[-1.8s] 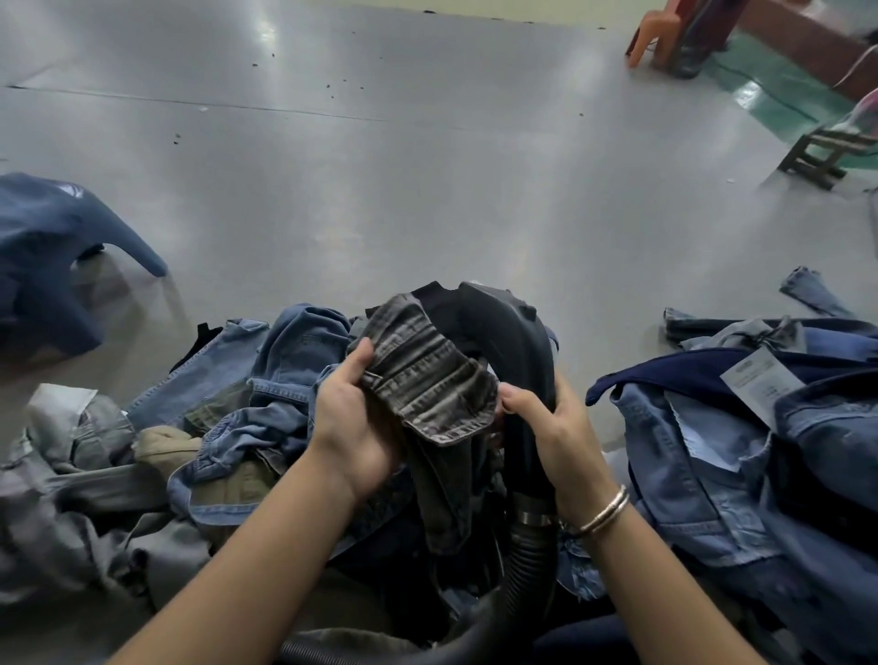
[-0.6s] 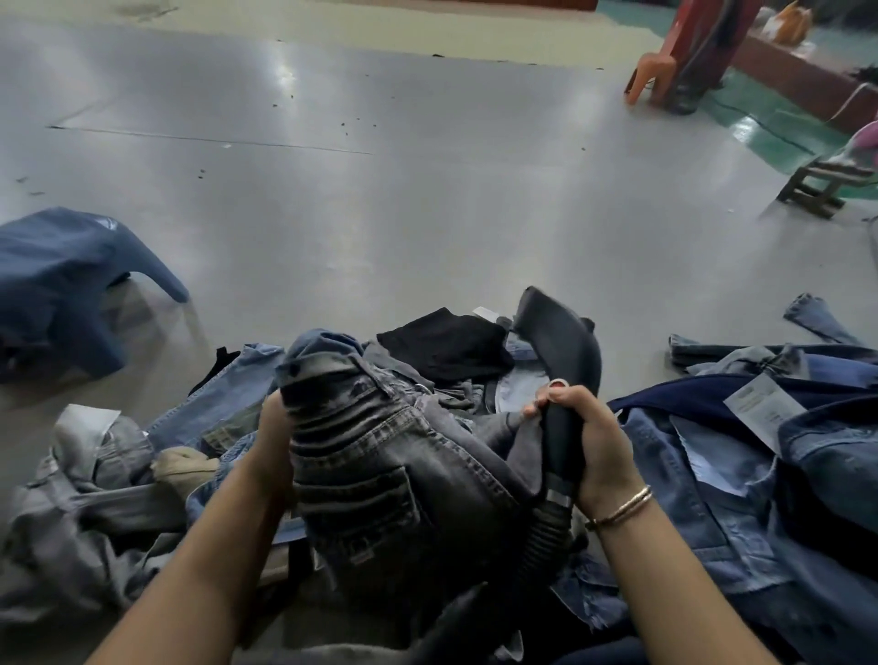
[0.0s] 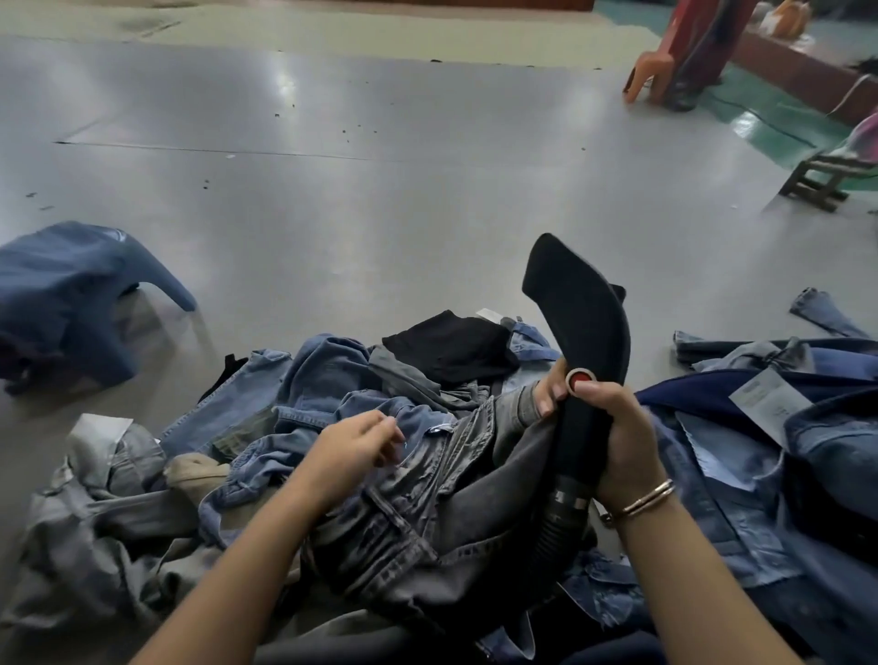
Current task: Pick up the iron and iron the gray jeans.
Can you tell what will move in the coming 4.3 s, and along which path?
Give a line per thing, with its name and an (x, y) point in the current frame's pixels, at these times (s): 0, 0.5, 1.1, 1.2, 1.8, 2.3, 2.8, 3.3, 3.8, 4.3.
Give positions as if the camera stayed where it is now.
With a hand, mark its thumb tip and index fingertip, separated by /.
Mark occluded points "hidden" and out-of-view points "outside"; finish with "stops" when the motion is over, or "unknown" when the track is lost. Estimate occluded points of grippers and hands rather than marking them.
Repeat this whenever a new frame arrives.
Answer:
black handheld iron with hose: (593, 350) (601, 357) (627, 367) (621, 364) (504, 450) (527, 416) (583, 396) (545, 413) (569, 391) (533, 418)
gray jeans: (432, 507) (466, 489) (483, 443) (475, 434) (427, 387) (460, 461) (449, 435) (471, 466) (467, 454) (467, 470)
left hand: (385, 416)/(396, 444) (421, 451)/(426, 454) (407, 384)/(448, 389) (396, 384)/(434, 382) (377, 382)/(400, 369) (421, 398)/(439, 400) (382, 378)/(411, 366) (433, 407)/(457, 395) (429, 401)/(441, 400) (433, 404)/(457, 403)
right hand: (566, 391)/(562, 395) (570, 403)/(570, 405) (600, 392)/(597, 397) (595, 372)/(595, 394) (484, 471)/(490, 469) (507, 432)/(519, 453) (555, 433)/(566, 451) (520, 424)/(535, 449) (553, 411)/(552, 438) (510, 431)/(519, 449)

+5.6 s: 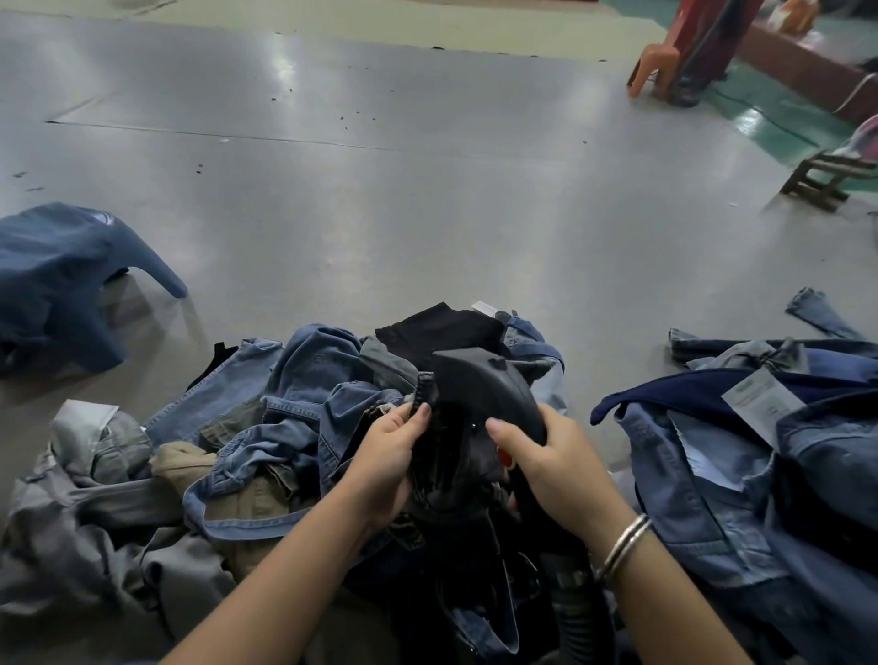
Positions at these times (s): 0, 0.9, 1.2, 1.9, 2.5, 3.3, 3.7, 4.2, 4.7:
black handheld iron with hose: (512, 411) (523, 396) (509, 425) (536, 392) (542, 391) (534, 417) (535, 409) (578, 395) (565, 372)
gray jeans: (456, 473) (456, 458) (451, 469) (473, 463) (476, 466) (462, 460) (461, 458) (462, 445) (479, 451)
left hand: (430, 405)/(458, 401) (422, 397)/(450, 394) (418, 393)/(445, 387) (435, 414)/(458, 398) (443, 417)/(470, 398) (420, 390)/(442, 376) (423, 391)/(449, 375) (421, 394)/(445, 375) (445, 405)/(469, 388)
right hand: (485, 419)/(496, 433) (495, 401)/(504, 420) (486, 437)/(497, 451) (509, 396)/(518, 419) (514, 396)/(524, 418) (510, 434)/(522, 446) (510, 421)/(521, 438) (549, 406)/(562, 429) (532, 376)/(540, 383)

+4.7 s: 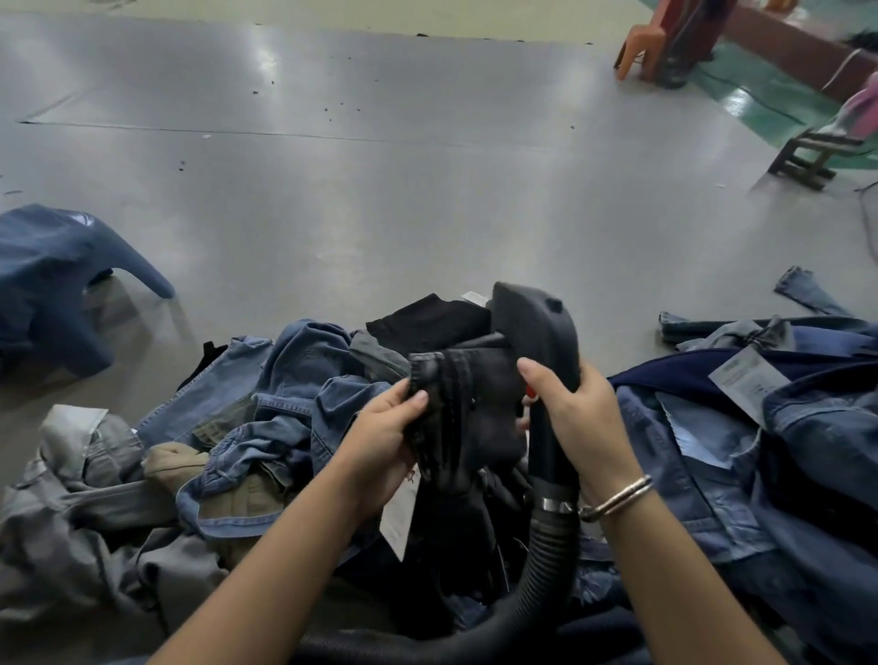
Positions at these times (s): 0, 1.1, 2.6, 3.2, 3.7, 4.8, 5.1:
black handheld iron with hose: (549, 357) (554, 348) (489, 427) (499, 424) (505, 413) (521, 408) (535, 381)
gray jeans: (466, 439) (467, 425) (412, 446) (409, 456) (421, 456) (426, 447) (441, 438)
left hand: (431, 395)/(455, 376) (443, 399)/(487, 393) (360, 339)/(379, 357) (359, 339)/(398, 371) (376, 346)/(412, 363) (379, 355)/(420, 368) (399, 367)/(431, 382)
right hand: (517, 362)/(524, 369) (499, 394)/(512, 374) (473, 441)/(469, 439) (479, 436)/(489, 457) (490, 431)/(491, 446) (503, 415)/(508, 442) (513, 386)/(522, 417)

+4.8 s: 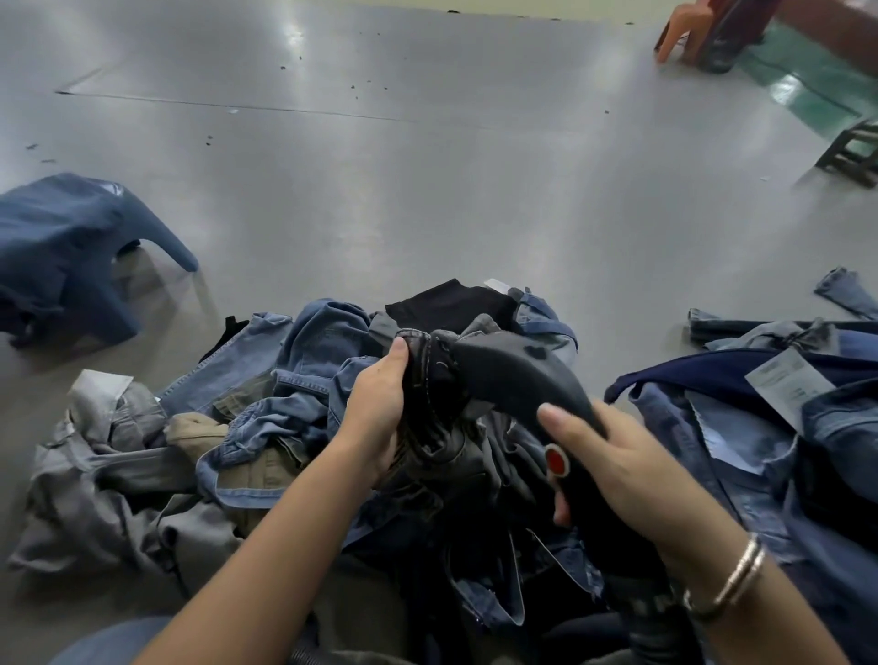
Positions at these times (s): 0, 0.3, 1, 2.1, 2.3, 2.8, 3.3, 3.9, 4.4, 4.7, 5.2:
black handheld iron with hose: (553, 398) (567, 371) (514, 416) (538, 352) (568, 337) (564, 346) (554, 353) (495, 401) (502, 384) (495, 375) (533, 341)
gray jeans: (446, 432) (461, 424) (422, 424) (469, 403) (474, 416) (483, 393) (479, 410) (395, 387) (399, 380) (412, 388) (446, 391)
left hand: (402, 336)/(443, 352) (422, 350)/(454, 367) (401, 335)/(431, 321) (488, 375)/(498, 360) (471, 388)/(484, 385) (476, 401)/(515, 389) (485, 363)/(524, 406) (391, 333)/(402, 347) (388, 333)/(396, 345) (397, 332)/(422, 343) (435, 349)/(459, 363)
right hand: (534, 404)/(536, 432) (544, 375)/(550, 407) (491, 419)/(491, 433) (499, 385)/(528, 331) (514, 375)/(526, 343) (512, 374)/(502, 353) (504, 374)/(515, 376) (491, 410)/(477, 425) (503, 385)/(491, 424) (490, 368)/(480, 408) (512, 349)/(508, 373)

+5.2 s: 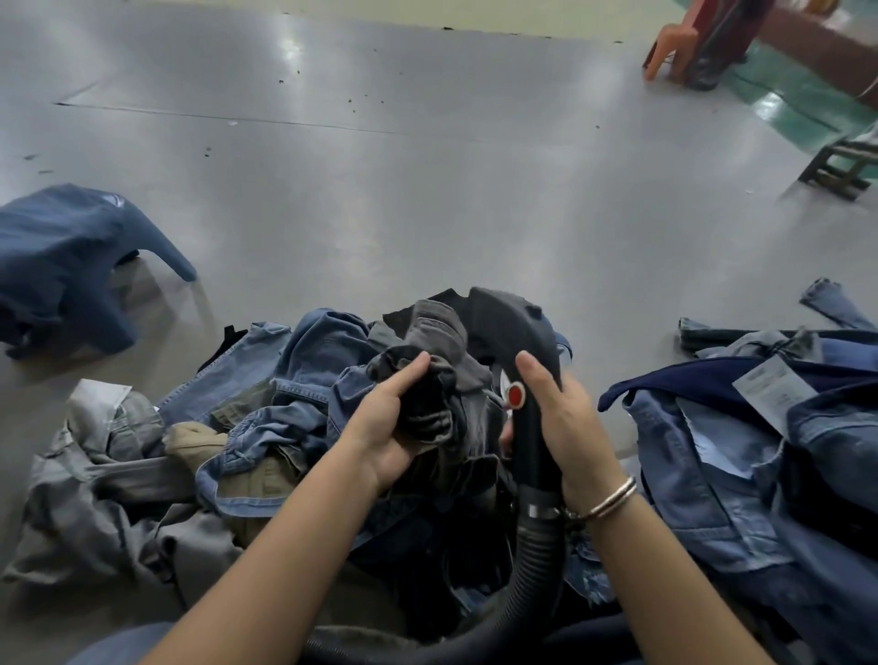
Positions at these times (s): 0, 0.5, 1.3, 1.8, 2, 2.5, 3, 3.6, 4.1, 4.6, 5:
black handheld iron with hose: (530, 350) (522, 374) (516, 372) (536, 360) (528, 369) (534, 359) (534, 364) (549, 351) (554, 347) (546, 399) (509, 393)
gray jeans: (446, 398) (466, 427) (456, 465) (467, 466) (471, 454) (464, 448) (476, 427) (487, 419) (484, 398) (427, 395) (420, 402)
left hand: (436, 358)/(458, 371) (474, 403)/(492, 395) (471, 396)/(467, 411) (476, 408)/(502, 420) (485, 382)/(480, 417) (467, 382)/(496, 398) (471, 375)/(491, 384) (478, 362)/(498, 380) (455, 357)/(528, 378) (385, 324)/(436, 338) (385, 327)/(434, 342)
right hand: (509, 357)/(506, 381) (488, 409)/(499, 371) (480, 414)/(491, 360) (503, 412)/(518, 345) (496, 415)/(510, 352) (492, 403)/(516, 345) (485, 390)/(524, 341) (507, 393)/(526, 344) (508, 380)/(525, 342) (559, 397)/(524, 417) (521, 392)/(485, 411)

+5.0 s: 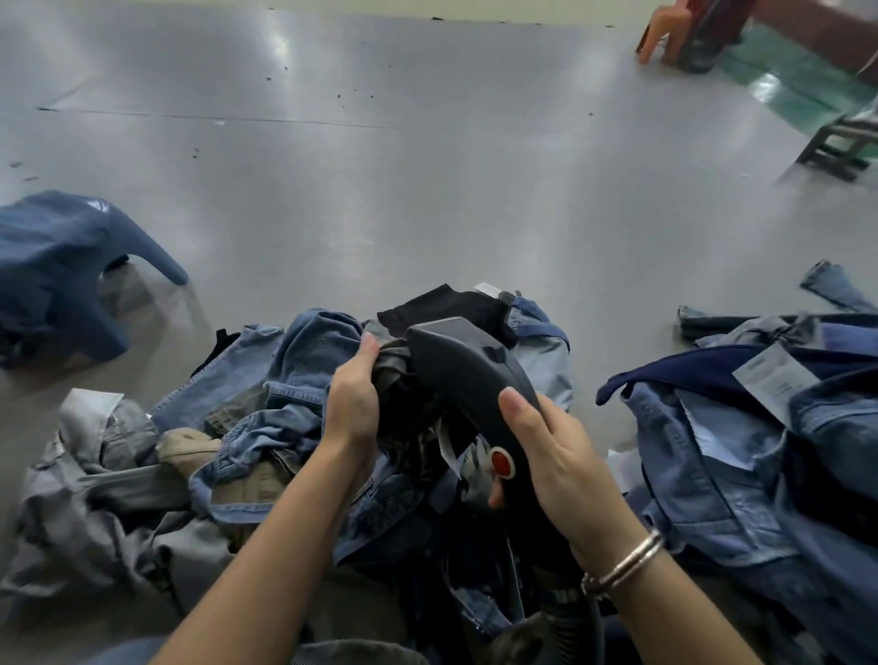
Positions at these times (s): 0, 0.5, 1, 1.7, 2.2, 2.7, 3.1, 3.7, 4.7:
black handheld iron with hose: (497, 395) (543, 380) (536, 376) (577, 377) (645, 367) (505, 420) (519, 383) (562, 407) (567, 363)
gray jeans: (409, 404) (451, 417) (455, 426) (490, 453) (456, 437) (427, 413) (437, 399) (423, 393) (428, 364)
left hand: (370, 328)/(422, 342) (415, 366)/(458, 374) (429, 418)/(402, 413) (462, 396)/(459, 430) (425, 341)/(430, 358) (413, 436)/(385, 412) (398, 360)/(396, 378) (433, 388)/(410, 381) (390, 348)/(411, 343)
right hand: (507, 395)/(473, 414) (501, 391)/(516, 384) (494, 399)/(510, 376) (533, 413)/(549, 377) (597, 369)/(612, 364) (482, 441)/(489, 443) (490, 396)/(499, 399) (532, 416)/(540, 424) (531, 374)/(537, 380)

